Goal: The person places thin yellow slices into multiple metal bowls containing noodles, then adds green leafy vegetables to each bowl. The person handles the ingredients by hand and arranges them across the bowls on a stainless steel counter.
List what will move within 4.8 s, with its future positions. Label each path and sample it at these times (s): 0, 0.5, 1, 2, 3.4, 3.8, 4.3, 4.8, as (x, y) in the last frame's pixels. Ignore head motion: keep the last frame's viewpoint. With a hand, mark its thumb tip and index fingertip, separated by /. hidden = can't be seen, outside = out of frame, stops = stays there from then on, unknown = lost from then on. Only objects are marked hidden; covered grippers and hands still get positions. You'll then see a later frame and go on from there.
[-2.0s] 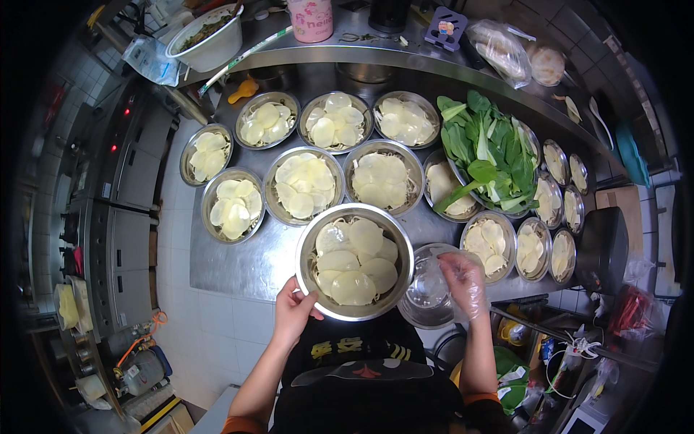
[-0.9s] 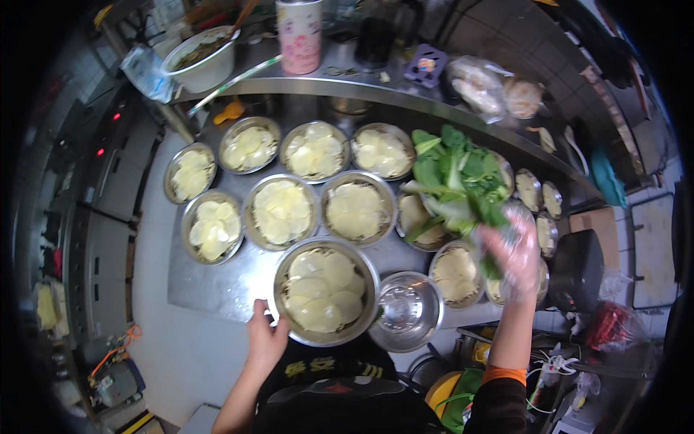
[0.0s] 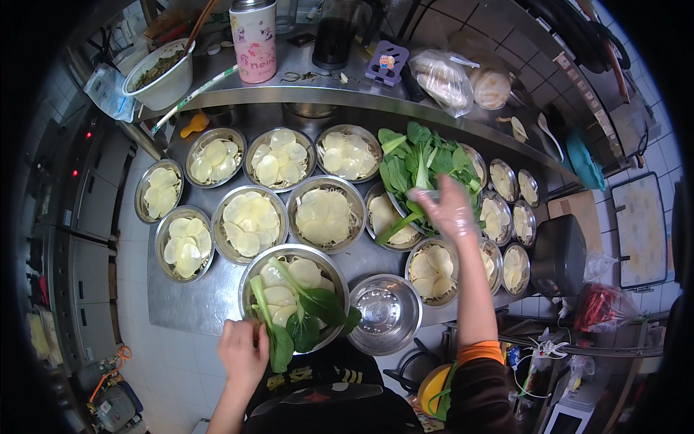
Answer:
handful of bok choy leaves: hidden (445, 148) (333, 248) (289, 298) stops
bok choy leaf: hidden hidden hidden hidden (228, 253) (291, 205) (261, 253) (351, 233)
left hand: (261, 328)/(256, 326) (274, 325)/(273, 319) (258, 321)/(251, 307) (246, 291)/(243, 279) (221, 251)/(218, 238) (223, 285)/(207, 267) (233, 307)/(228, 306) (219, 312)/(215, 309)
right hand: (422, 193)/(442, 184) (472, 176)/(475, 165) (386, 270)/(390, 256) (331, 273)/(326, 266) (296, 278)/(291, 257) (299, 252)/(302, 244) (278, 272)/(294, 263) (334, 272)/(335, 271)

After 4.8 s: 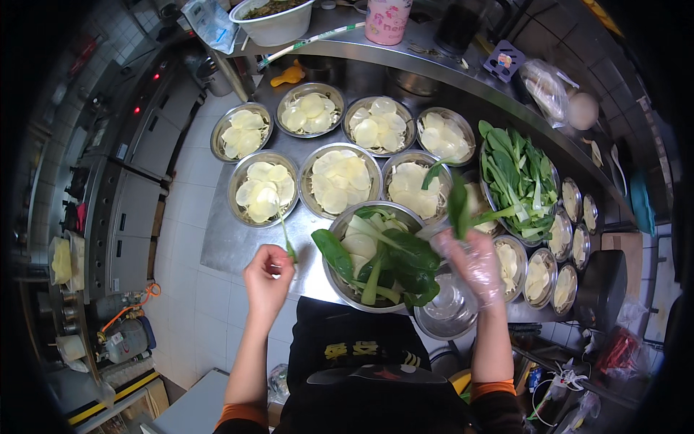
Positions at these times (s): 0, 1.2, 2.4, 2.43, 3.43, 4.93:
bok choy leaf: (459, 208) (457, 247) (400, 238) (395, 231) (429, 287) (391, 258)
left hand: (291, 263)/(288, 259) (344, 283)/(348, 263) (339, 270)/(328, 240) (336, 269)/(326, 239) (386, 299)/(376, 253) (250, 224)/(244, 228)
right hand: (435, 243)/(433, 242) (426, 278)/(434, 256) (406, 287)/(406, 263) (397, 287)/(399, 263) (468, 256)/(470, 250) (497, 250)/(507, 240)

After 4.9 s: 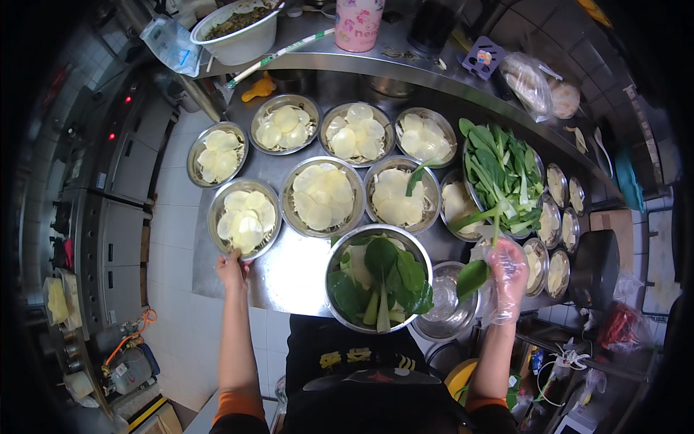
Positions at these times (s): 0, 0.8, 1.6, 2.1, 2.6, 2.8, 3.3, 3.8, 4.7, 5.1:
steel bowl of noodles and yellow slices: (244, 219) (388, 282) (385, 277) (390, 284) (390, 275) stops
bok choy leaf: (476, 269) (415, 286) (415, 286) hidden hidden hidden hidden hidden hidden hidden
handful of bok choy leaves: hidden hidden (570, 189) (400, 285) stops
long bok choy leaf: hidden hidden hidden hidden hidden hidden (501, 183) (401, 263) (394, 241) (454, 259)
left hand: (237, 247)/(231, 251) (334, 299)/(330, 296) (334, 296)/(323, 278) (348, 305)/(332, 278) (342, 298)/(347, 248) (345, 289)/(354, 270) (360, 314)/(361, 289) (365, 310)/(346, 261) (365, 316)/(373, 303) (362, 312)/(366, 291)
right hand: (488, 253)/(497, 242) (436, 248)/(441, 232) (564, 192)/(563, 179) (438, 266)/(432, 227) (506, 227)/(500, 211) (500, 217)/(497, 200) (536, 211)/(538, 200) (439, 291)/(440, 278) (409, 273)/(414, 264) (470, 285)/(455, 257)

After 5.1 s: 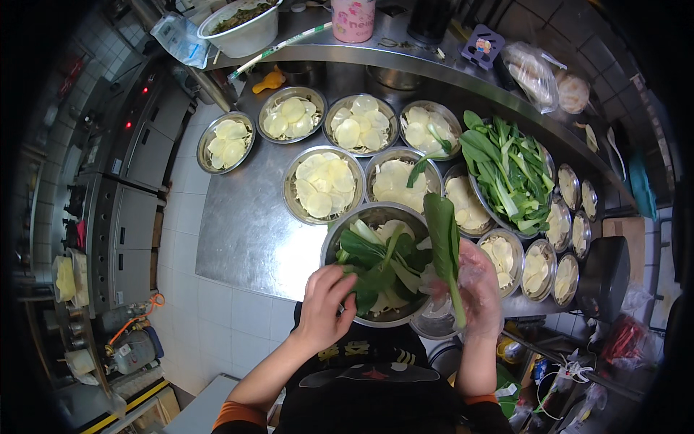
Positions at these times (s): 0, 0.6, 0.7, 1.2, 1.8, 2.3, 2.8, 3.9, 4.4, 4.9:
long bok choy leaf: (444, 247) (394, 237) (381, 229) (418, 224) (430, 222) (432, 221) (437, 221) hidden hidden (538, 272)
bok choy leaf: hidden (383, 284) (382, 286) (382, 296) (391, 299) (391, 312) (394, 314) hidden (454, 283) (448, 216)
small white scrap: hidden hidden hidden hidden (391, 288) (373, 277) (363, 277) hidden hidden hidden
left hand: (351, 298)/(354, 276) (365, 319)/(373, 307) (370, 319)/(374, 310) (381, 292)/(377, 277) (385, 296)/(386, 284) (367, 283)/(368, 274) (350, 285)/(358, 279) (188, 223)/(189, 224) (182, 203)/(182, 209) (293, 239)/(294, 224)
right hand: (459, 275)/(447, 246) (394, 256)/(406, 243) (381, 253)/(393, 239) (399, 252)/(393, 248) (409, 254)/(400, 245) (404, 254)/(398, 245) (406, 255)/(403, 243) (453, 228)/(462, 217) (463, 240)/(479, 218) (481, 251)/(491, 229)

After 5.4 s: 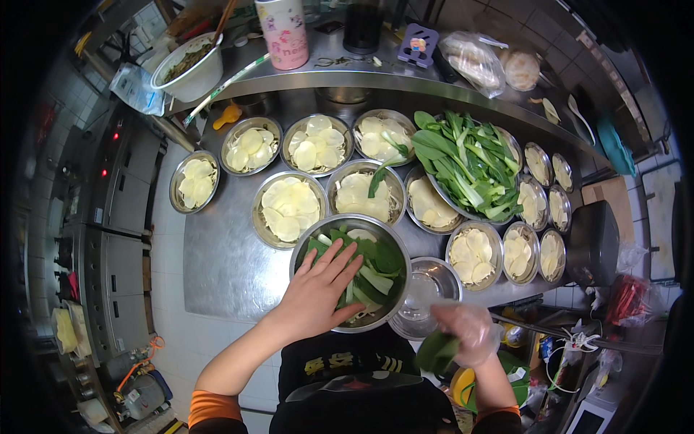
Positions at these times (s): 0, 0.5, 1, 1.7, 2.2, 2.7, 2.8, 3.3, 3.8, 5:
long bok choy leaf: (437, 350) (390, 251) (401, 254) (304, 202) (293, 217) (293, 217) (293, 217) (293, 217) hidden hidden
bok choy leaf: (372, 244) (348, 262) stops
handful of bok choy leaves: hidden hidden hidden hidden hidden (488, 149) (482, 136) (280, 199) (287, 199) (290, 208)
handful of bok choy leaves: hidden hidden hidden hidden hidden hidden hidden hidden (464, 137) (308, 175)
left hand: (357, 306)/(361, 258) (333, 308)/(321, 266) (304, 290)/(287, 263) (328, 309)/(292, 266) (309, 311)/(288, 251) (264, 278)/(254, 239) (262, 271)/(253, 238) (264, 252)/(254, 234) (299, 230)/(305, 221) (265, 224)/(263, 222)
right hand: (439, 331)/(433, 312) (387, 268)/(393, 242) (392, 266)/(393, 250) (325, 188)/(322, 170) (474, 162)/(495, 143) (494, 170)/(500, 150) (484, 171)/(484, 150) (344, 162)/(340, 149) (464, 146)/(493, 127) (319, 184)/(324, 188)

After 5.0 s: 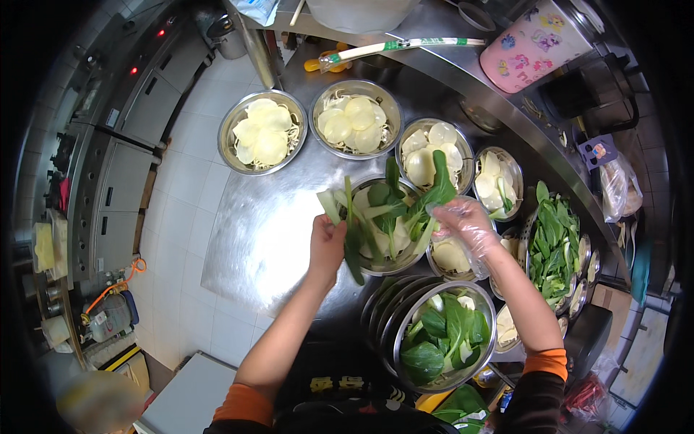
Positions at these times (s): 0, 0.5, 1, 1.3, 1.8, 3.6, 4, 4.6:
steel bowl of noodles and yellow slices: (382, 226) (382, 226) (382, 226) (382, 226) (382, 226) (396, 167) (365, 190) (328, 195)
handful of bok choy leaves: (429, 201) (407, 206) (398, 186) (439, 157) (463, 237) (452, 237) stops
handful of bok choy leaves: hidden hidden hidden hidden hidden (557, 243) (587, 259) (481, 245)
left hand: (343, 223)/(339, 218) (355, 253)/(342, 217) (380, 254)/(366, 219) (376, 254)/(368, 215) (393, 245)/(400, 209) (350, 186)/(343, 186) (317, 210)/(312, 212) (283, 226)/(275, 228)
right hand: (431, 211)/(431, 216) (429, 207)/(434, 190) (402, 181)/(415, 179) (448, 169)/(457, 164) (472, 234)/(477, 216) (545, 261)/(563, 246) (589, 267)/(593, 263) (510, 248)/(511, 237)

